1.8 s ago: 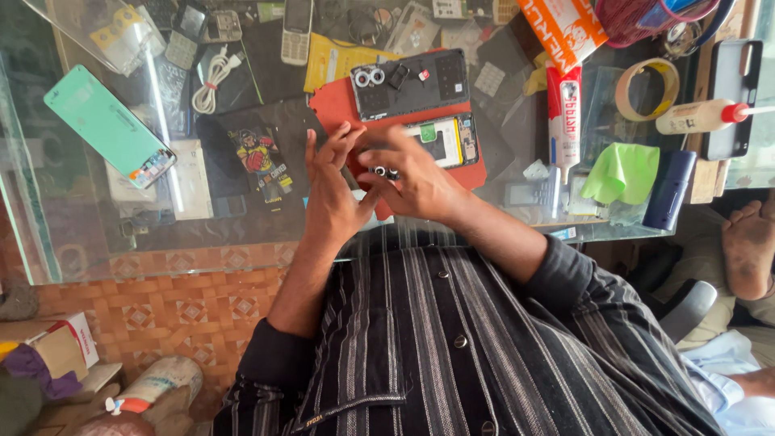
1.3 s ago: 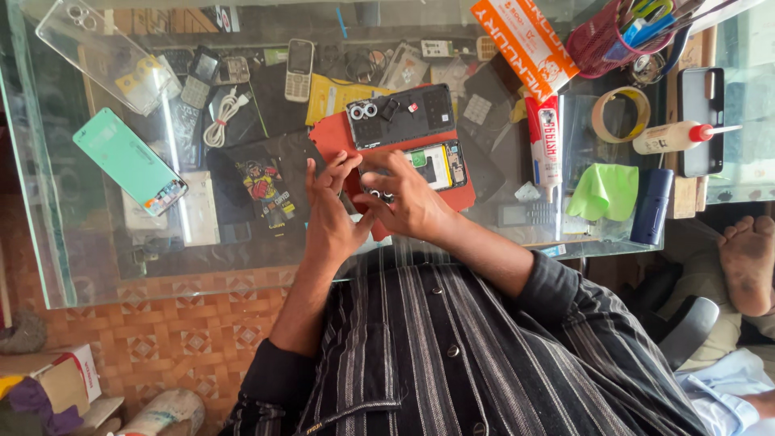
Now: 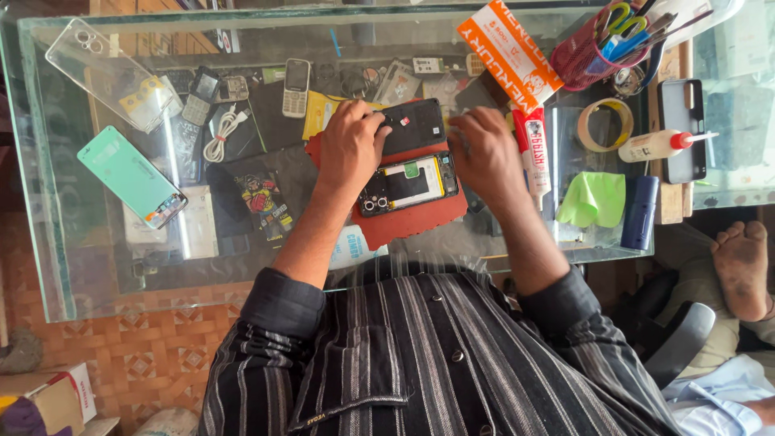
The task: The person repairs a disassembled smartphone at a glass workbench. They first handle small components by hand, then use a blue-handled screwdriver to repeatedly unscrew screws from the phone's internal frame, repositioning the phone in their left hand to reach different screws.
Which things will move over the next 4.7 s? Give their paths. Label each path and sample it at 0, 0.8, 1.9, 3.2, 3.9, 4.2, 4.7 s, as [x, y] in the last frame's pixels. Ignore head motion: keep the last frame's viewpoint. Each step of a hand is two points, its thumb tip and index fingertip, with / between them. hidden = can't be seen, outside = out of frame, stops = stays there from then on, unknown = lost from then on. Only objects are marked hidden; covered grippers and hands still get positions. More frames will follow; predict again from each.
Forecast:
opened black smartphone: [408, 184] [408, 184] [408, 184] [408, 184] [402, 169] [396, 156] [448, 198]
small black SIM tray: hidden [383, 175] [427, 214] [401, 195] [319, 196] [331, 187] [425, 192]
small red and white SIM card: [406, 121] hidden [429, 214] hidden hidden hidden hidden
left hand: [392, 123]/[388, 112] [376, 178]/[380, 173] [422, 231]/[409, 210] [394, 204]/[392, 192] [311, 191]/[316, 191] [323, 181]/[322, 174] [411, 195]/[404, 180]
right hand: [450, 132]/[450, 119] [418, 155]/[422, 141] [455, 214]/[460, 210] [412, 200]/[408, 189] [394, 182]/[376, 152] [397, 171]/[395, 150] [463, 193]/[451, 171]

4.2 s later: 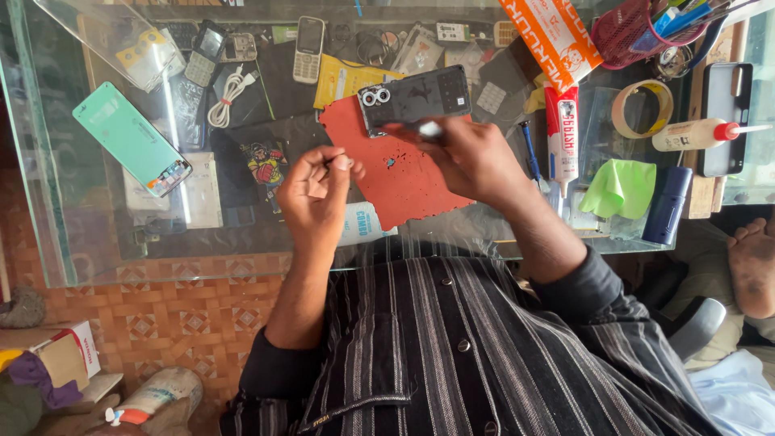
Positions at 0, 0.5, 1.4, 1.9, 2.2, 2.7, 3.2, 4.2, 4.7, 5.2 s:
opened black smartphone: [424, 133] [482, 184] [471, 185] [476, 180] [480, 181] [492, 183] [487, 187] [486, 196] [476, 211] [471, 211]
small black SIM tray: [349, 163] [460, 178] hidden hidden hidden [444, 170] [437, 177] hidden hidden hidden
left hand: [343, 157]/[341, 149] [452, 182]/[447, 165] [434, 173]/[433, 158] [434, 171]/[430, 155] [428, 172]/[421, 143] [442, 179]/[435, 162] [429, 187]/[422, 162] [447, 205]/[446, 157] [450, 213]/[462, 181] [452, 184]/[469, 159]
right hand: [423, 150]/[424, 126] [499, 180]/[487, 155] [484, 173]/[468, 147] [479, 174]/[477, 142] [480, 182]/[477, 150] [491, 186]/[497, 161] [483, 190]/[490, 163] [491, 193]/[484, 161] [486, 202]/[462, 172] [485, 195]/[455, 167]

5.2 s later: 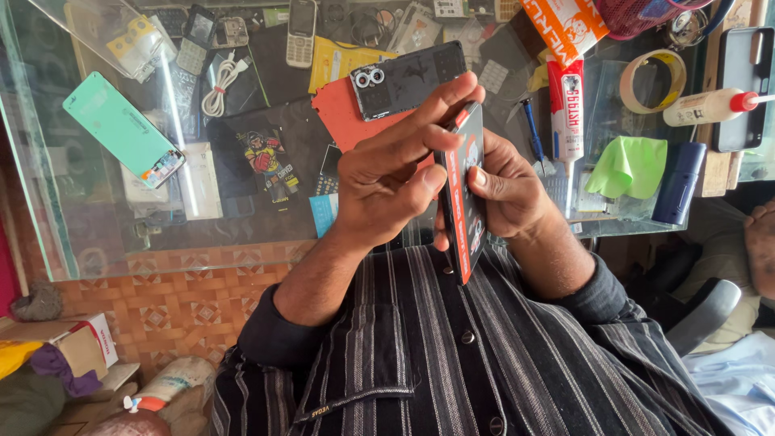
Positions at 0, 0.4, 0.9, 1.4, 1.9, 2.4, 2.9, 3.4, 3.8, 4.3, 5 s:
opened black smartphone: [463, 191] [503, 128] [457, 159] [435, 152] [437, 170] [455, 188] [430, 189] [411, 150] [413, 149] [419, 144] [429, 151]
left hand: [439, 163]/[456, 135] [473, 181]/[453, 118] [405, 192]/[428, 159] [400, 167]/[392, 134] [423, 194]/[428, 164] [430, 199]/[434, 175] [411, 199]/[434, 145] [416, 167]/[425, 129] [429, 185]/[430, 136] [434, 174]/[435, 133] [426, 109]/[414, 46]
right hand: [479, 174]/[448, 146] [521, 136]/[495, 118] [469, 159]/[475, 132] [490, 145]/[499, 129] [449, 181]/[460, 150] [465, 197]/[471, 173] [482, 181]/[478, 173] [460, 185]/[459, 135] [457, 174]/[455, 143] [578, 140]/[570, 130] [663, 191]/[711, 181]

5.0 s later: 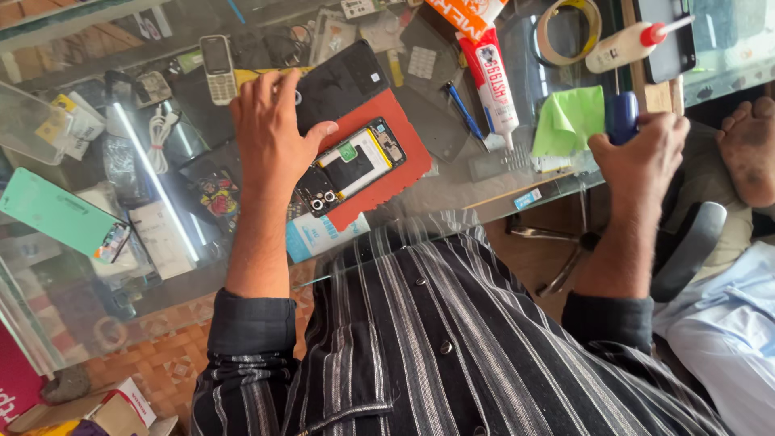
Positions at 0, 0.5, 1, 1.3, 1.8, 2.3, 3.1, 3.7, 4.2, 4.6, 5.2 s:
thick blue-handled screwdriver: [624, 131] [645, 155] [638, 188] [459, 203] [451, 206] [440, 193] [440, 194] [435, 186] [429, 183] [426, 180] [440, 173]
left hand: [336, 125]/[299, 70] [346, 114]/[310, 84] [398, 171]/[391, 140] [383, 177]/[390, 151] [385, 182]/[397, 151] [383, 179]/[394, 146] [383, 178]/[391, 143] [385, 176]/[386, 139] [382, 174]/[380, 137] [384, 174]/[379, 135] [385, 179]/[357, 136]
right hand: [602, 141]/[645, 120] [632, 150]/[648, 161] [633, 175]/[626, 153] [457, 211]/[460, 177] [448, 218]/[462, 190] [439, 204]/[450, 175] [438, 205]/[451, 177] [434, 198]/[444, 169] [429, 193]/[440, 165] [427, 190]/[437, 162] [440, 175]/[447, 154]

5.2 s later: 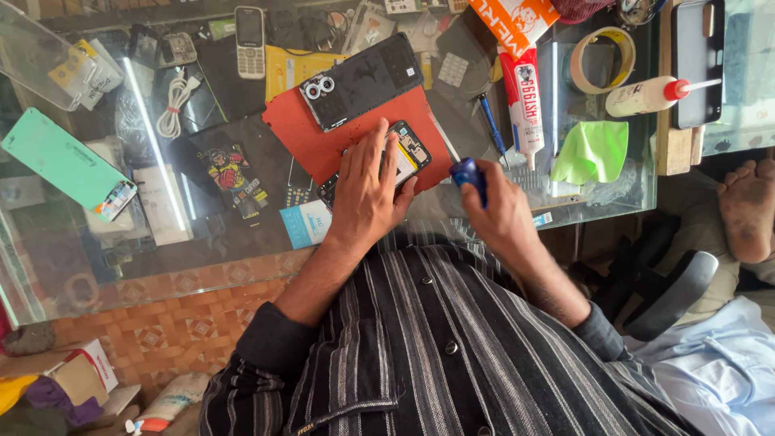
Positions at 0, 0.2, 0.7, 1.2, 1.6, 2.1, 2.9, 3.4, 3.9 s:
opened black smartphone: [374, 165] [374, 167] [375, 169] [366, 167] [348, 170] [330, 177] [334, 175] [334, 175] [342, 172]
thick blue-handled screwdriver: [471, 183] [478, 199] [477, 221] [457, 205] [450, 196] [459, 209] [445, 225] [444, 223] [470, 197]
left hand: [412, 179]/[392, 133] [414, 179]/[405, 140] [414, 180]/[418, 149] [407, 183]/[411, 149] [387, 194]/[397, 164] [370, 178]/[351, 150] [347, 202]/[344, 176] [343, 197]/[341, 169] [417, 198]/[384, 156]
right hand: [467, 185]/[476, 164] [472, 205]/[479, 175] [470, 228]/[484, 195] [448, 213]/[462, 180] [442, 204]/[457, 171] [452, 222]/[452, 181] [442, 240]/[434, 204] [442, 239]/[434, 204] [464, 206]/[475, 177]

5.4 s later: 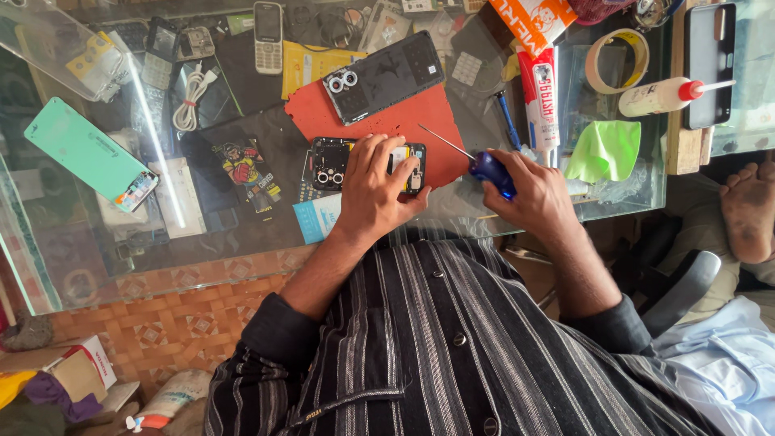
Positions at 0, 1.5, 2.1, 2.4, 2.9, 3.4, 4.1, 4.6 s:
thick blue-handled screwdriver: [494, 174] [466, 190] [452, 186] [452, 176] [484, 199] [478, 189] [468, 186] [478, 193]
left hand: [423, 189]/[413, 161] [412, 202]/[408, 175] stops
right hand: [485, 184]/[490, 149] [462, 200]/[464, 161] [448, 196]/[450, 158] [447, 185]/[448, 146] [481, 209]/[482, 172] [474, 202]/[476, 163] [464, 197]/[465, 159] [475, 203]/[474, 166]

